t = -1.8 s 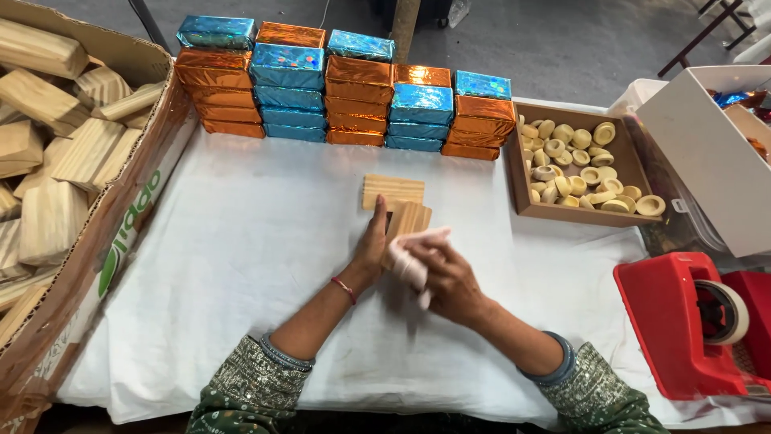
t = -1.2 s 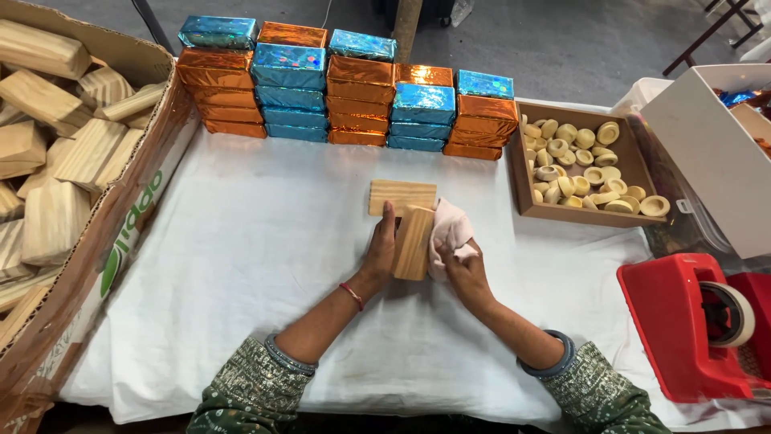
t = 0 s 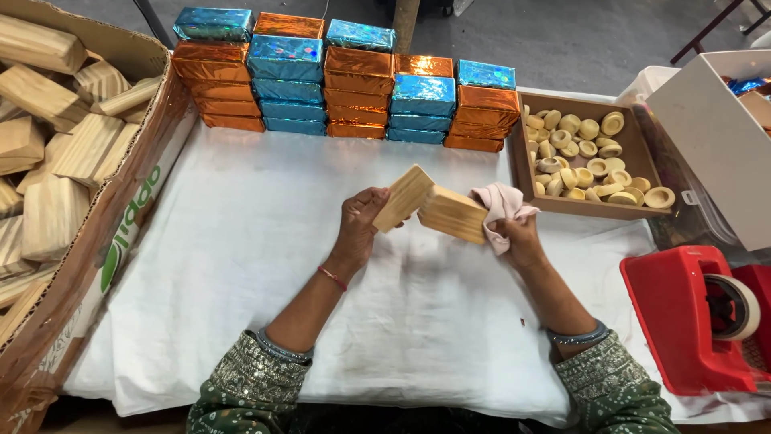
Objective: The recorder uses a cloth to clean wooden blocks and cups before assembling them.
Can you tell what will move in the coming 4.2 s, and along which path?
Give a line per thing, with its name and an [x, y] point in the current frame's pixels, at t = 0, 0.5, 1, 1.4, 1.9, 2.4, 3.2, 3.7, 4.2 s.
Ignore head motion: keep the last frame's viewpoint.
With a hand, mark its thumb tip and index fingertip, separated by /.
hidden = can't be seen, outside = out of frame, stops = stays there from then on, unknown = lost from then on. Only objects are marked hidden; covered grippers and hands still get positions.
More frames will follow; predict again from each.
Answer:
wooden block with two holes and swivel lid: [438, 209] [423, 212] [430, 211] [427, 213] [428, 210] [421, 204] [435, 197] [440, 204] [440, 206]
pale pink cloth: [502, 210] [479, 216] [483, 219] [478, 220] [478, 219] [471, 225] [444, 244] [491, 212] [498, 211]
left hand: [383, 192]/[394, 197] [378, 189]/[365, 172] [412, 214]/[360, 168] [411, 213]/[354, 171] [411, 211]/[363, 173] [399, 197]/[385, 170] [422, 221]/[410, 196] [429, 236]/[418, 203] [428, 237]/[418, 184]
right hand: [495, 222]/[484, 192] [467, 235]/[469, 214] [467, 231]/[471, 216] [464, 233]/[467, 213] [468, 228]/[471, 213] [458, 232]/[463, 218] [430, 249]/[440, 231] [488, 206]/[482, 197] [489, 209]/[487, 202]

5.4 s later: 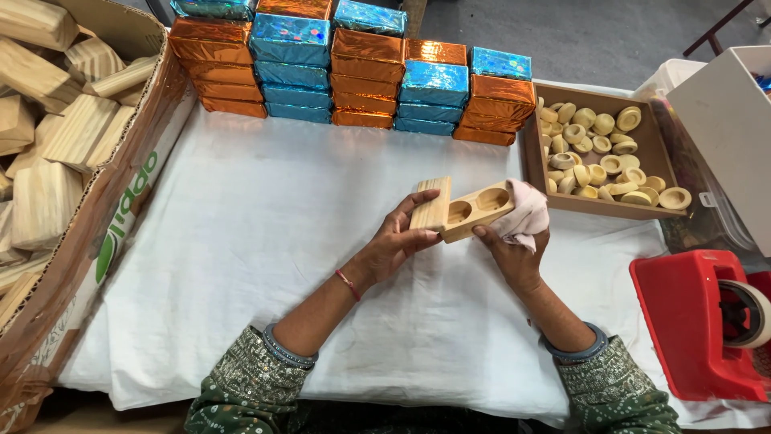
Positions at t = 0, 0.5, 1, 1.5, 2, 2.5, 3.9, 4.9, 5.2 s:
wooden block with two holes and swivel lid: [455, 213] [449, 217] [448, 217] [445, 214] [440, 213] [432, 218] [399, 220] stops
pale pink cloth: [524, 215] [520, 224] [519, 225] [512, 218] [520, 212] [497, 204] [459, 225] [536, 272] [553, 271]
left hand: [434, 237]/[438, 193] [432, 239]/[438, 193] [430, 241]/[437, 194] [432, 243]/[437, 192] [435, 243]/[438, 191] [427, 244]/[432, 196] [340, 197]/[315, 169] [349, 178]/[358, 172] [340, 178]/[351, 172]
right hand: [471, 230]/[511, 189] [466, 236]/[509, 196] [465, 239]/[509, 197] [465, 231]/[497, 193] [481, 218]/[491, 201] [466, 222]/[472, 205] [435, 255]/[443, 226] [546, 280]/[561, 276] [560, 273]/[568, 269]

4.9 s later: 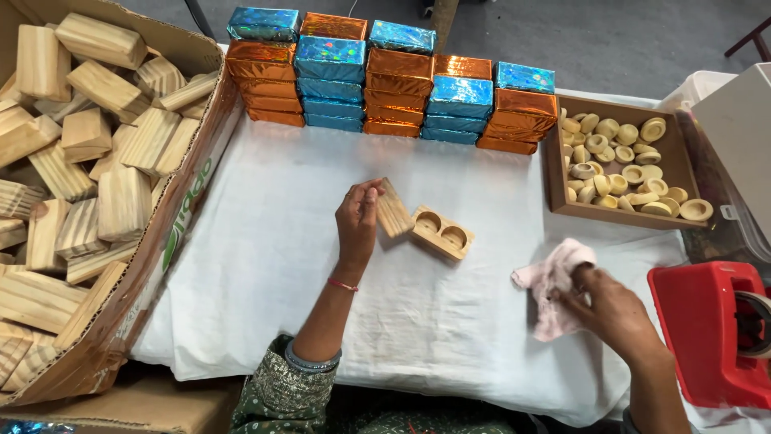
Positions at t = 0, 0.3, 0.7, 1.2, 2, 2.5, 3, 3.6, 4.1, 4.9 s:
pale pink cloth: [553, 283] [570, 285] [570, 285] [570, 285] [570, 285] [539, 289] [510, 253] [492, 261] [493, 276] [491, 284]
small round wooden cup: hidden hidden hidden hidden [479, 264] [483, 275] [502, 250] [498, 239] [495, 230] [499, 240]
left hand: [373, 189]/[381, 182] [365, 188]/[375, 181] [418, 212]/[409, 190] [442, 235]/[435, 205] [469, 253]/[486, 262] [481, 272]/[488, 271] [503, 239]/[509, 249] [496, 249]/[502, 235] [498, 240]/[499, 229] [498, 241]/[502, 240]
right hand: [564, 289]/[580, 286] [578, 283]/[587, 279] [655, 184]/[662, 182] [614, 193]/[623, 164] [476, 280]/[473, 249] [529, 294]/[538, 265] [519, 231]/[515, 217] [517, 250]/[491, 219] [513, 250]/[506, 231] [513, 254]/[506, 243]

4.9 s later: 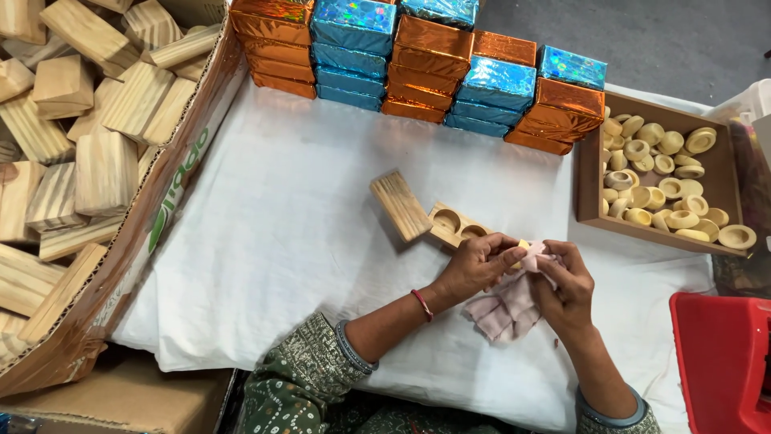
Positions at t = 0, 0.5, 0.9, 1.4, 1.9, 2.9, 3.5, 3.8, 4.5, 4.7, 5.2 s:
pale pink cloth: [508, 300] [527, 312] [520, 299] [518, 302] [521, 304] [523, 310] [517, 308] [523, 307] [534, 311] stops
left hand: [521, 253]/[523, 249] [528, 275]/[540, 236] [519, 260]/[526, 247] [520, 260]/[526, 244] [523, 262]/[528, 243] [525, 268]/[529, 232] [515, 241]/[517, 252] [524, 268]/[530, 235] [529, 264]/[534, 249] [519, 258]/[522, 252] [522, 253]/[523, 223]
right hand: [533, 267]/[528, 255] [553, 272]/[534, 252] [535, 264]/[527, 236] [536, 262]/[534, 234] [532, 257]/[529, 237] [536, 271]/[529, 254] [537, 263]/[529, 253] [541, 265]/[537, 249] [532, 258]/[533, 227] [533, 259]/[533, 233] [533, 262]/[528, 244]

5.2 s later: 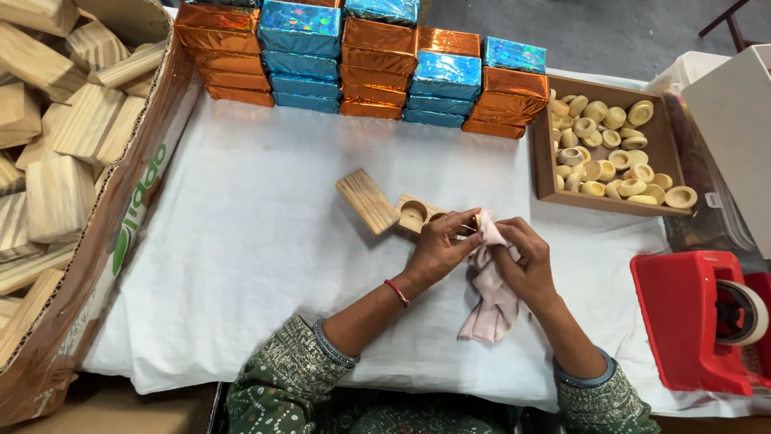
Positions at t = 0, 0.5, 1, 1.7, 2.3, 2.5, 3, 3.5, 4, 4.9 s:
small round wooden cup: [477, 223] [483, 225] [482, 229] [481, 235] [485, 235] [491, 229] [487, 229] [494, 231] [476, 220] [483, 226]
left hand: [483, 235]/[482, 207] [487, 238]/[488, 216] [482, 236]/[485, 215] [481, 239]/[487, 231] [482, 233]/[485, 232] [484, 237]/[490, 223] [484, 238]/[492, 226] [486, 240]/[493, 227] [471, 223]/[478, 202] [477, 235]/[485, 218]
right hand: [495, 241]/[488, 225] [493, 246]/[488, 231] [509, 236]/[509, 220] [490, 243]/[483, 219] [500, 242]/[495, 216] [505, 242]/[497, 212] [501, 241]/[493, 214] [502, 235]/[499, 210] [508, 232]/[513, 214] [489, 234]/[491, 217]

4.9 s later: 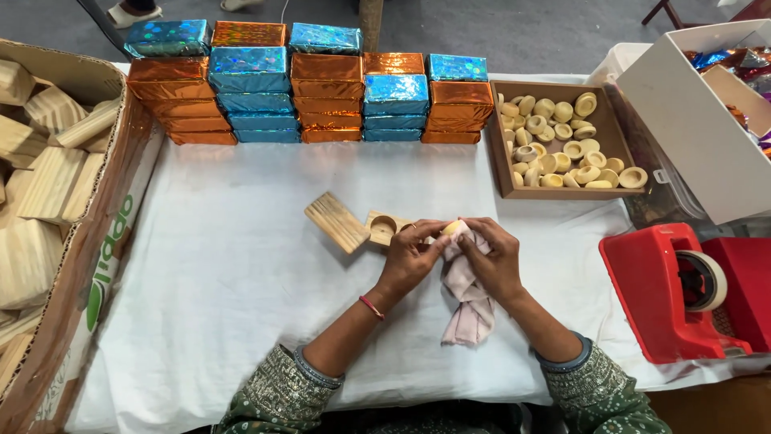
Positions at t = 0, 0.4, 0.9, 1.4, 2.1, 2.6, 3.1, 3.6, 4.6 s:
small round wooden cup: [452, 229] [447, 226] [444, 226] [442, 224] [443, 225] [447, 222] [454, 239] [387, 213] [389, 223]
left hand: [447, 239]/[452, 222] [445, 239]/[446, 226] [439, 230]/[440, 215] [440, 232]/[436, 207] [446, 238]/[449, 214] [441, 230]/[441, 212] [456, 255]/[458, 222] [391, 226]/[387, 200] [391, 235]/[390, 214]
right hand: [458, 237]/[457, 220] [458, 239]/[454, 228] [457, 237]/[454, 219] [462, 237]/[466, 225] [452, 243]/[448, 230] [461, 231]/[459, 215] [464, 230]/[459, 242] [460, 227]/[466, 245] [483, 210]/[480, 220]

